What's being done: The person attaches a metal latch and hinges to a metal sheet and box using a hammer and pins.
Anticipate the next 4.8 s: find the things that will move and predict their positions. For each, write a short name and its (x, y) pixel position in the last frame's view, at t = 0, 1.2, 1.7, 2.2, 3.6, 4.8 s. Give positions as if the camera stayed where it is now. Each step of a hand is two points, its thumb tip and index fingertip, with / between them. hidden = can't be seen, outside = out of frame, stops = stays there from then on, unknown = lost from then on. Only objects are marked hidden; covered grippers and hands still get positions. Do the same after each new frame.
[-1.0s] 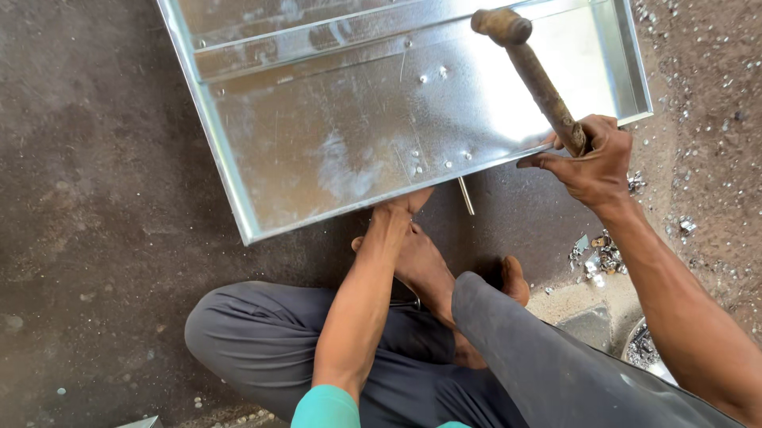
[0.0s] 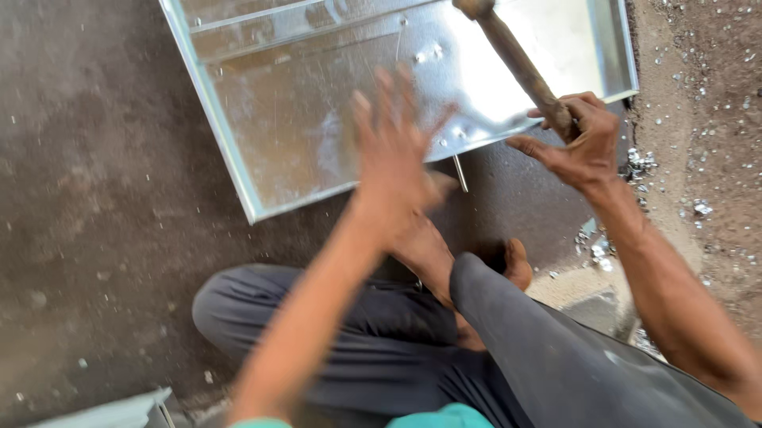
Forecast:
shiny sheet metal tray: (399, 81) (401, 67) (402, 76) (399, 33) outside hidden
wooden-handled hammer: (518, 62) (469, 88) (709, 179) (512, 211) hidden (478, 159)
left hand: (444, 182)/(449, 108) (383, 165)/(431, 100) (383, 161)/(432, 112) (390, 172)/(404, 143) outside (428, 240)/(410, 221)
right hand: (515, 145)/(544, 128) (496, 146)/(495, 173) (515, 187)/(504, 190) (532, 245)/(545, 246) outside (349, 2)/outside

